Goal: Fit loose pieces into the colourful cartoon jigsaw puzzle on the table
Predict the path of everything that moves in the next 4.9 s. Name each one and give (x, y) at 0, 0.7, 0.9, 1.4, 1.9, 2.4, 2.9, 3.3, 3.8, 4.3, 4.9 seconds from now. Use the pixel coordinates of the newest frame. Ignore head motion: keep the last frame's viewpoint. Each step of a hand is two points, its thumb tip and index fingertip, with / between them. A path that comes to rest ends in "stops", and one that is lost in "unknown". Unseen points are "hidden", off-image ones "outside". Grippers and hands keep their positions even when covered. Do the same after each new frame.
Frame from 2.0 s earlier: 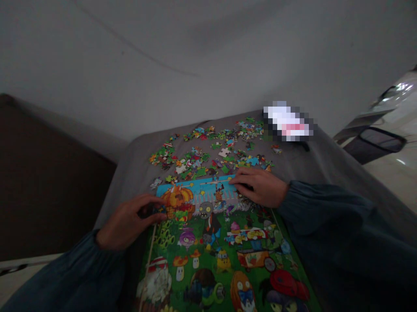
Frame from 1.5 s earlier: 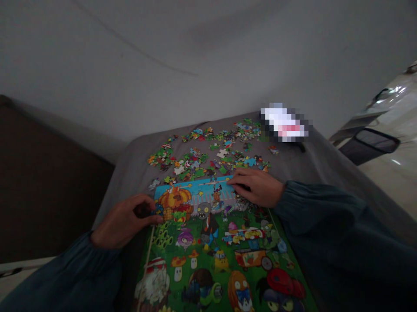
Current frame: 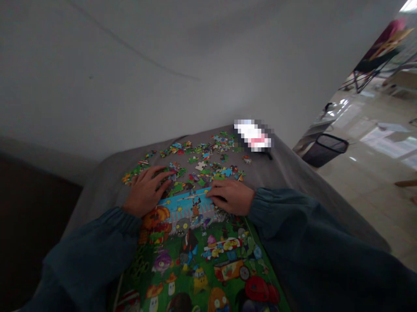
grey-blue jigsaw piece: (174, 177) (172, 178) (169, 179) (197, 205) (196, 205) (199, 216) (198, 216) (202, 210) stops
left hand: (170, 180)/(173, 173) (170, 182)/(169, 177) (165, 182)/(163, 178) (196, 210)/(196, 198) (183, 222)/(192, 209) (191, 230)/(198, 207) (190, 229)/(197, 211) (195, 238)/(205, 220) (187, 229)/(197, 214) stops
right hand: (210, 198)/(206, 199) (211, 199)/(206, 200) (212, 199)/(207, 200) (212, 197)/(205, 198) (209, 209)/(201, 203) (208, 231)/(200, 228) (209, 222)/(201, 220) (208, 217)/(203, 206) (209, 208)/(204, 203) (208, 209)/(204, 203) (204, 215)/(202, 208)

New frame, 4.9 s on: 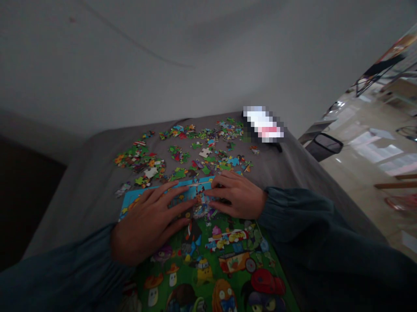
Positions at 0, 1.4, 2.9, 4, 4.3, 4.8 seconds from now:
sky-blue jigsaw piece: hidden hidden hidden (210, 178) (204, 182) (203, 183)
left hand: (187, 217)/(197, 203) (186, 218)/(195, 204) (154, 188)/(164, 178) (167, 206)/(177, 190) (199, 232)/(206, 207) (201, 231)/(206, 207)
right hand: (209, 205)/(205, 197) (210, 204)/(206, 197) (199, 148)/(201, 151) (210, 182)/(209, 177) (208, 183)/(204, 182) (206, 184)/(203, 184)

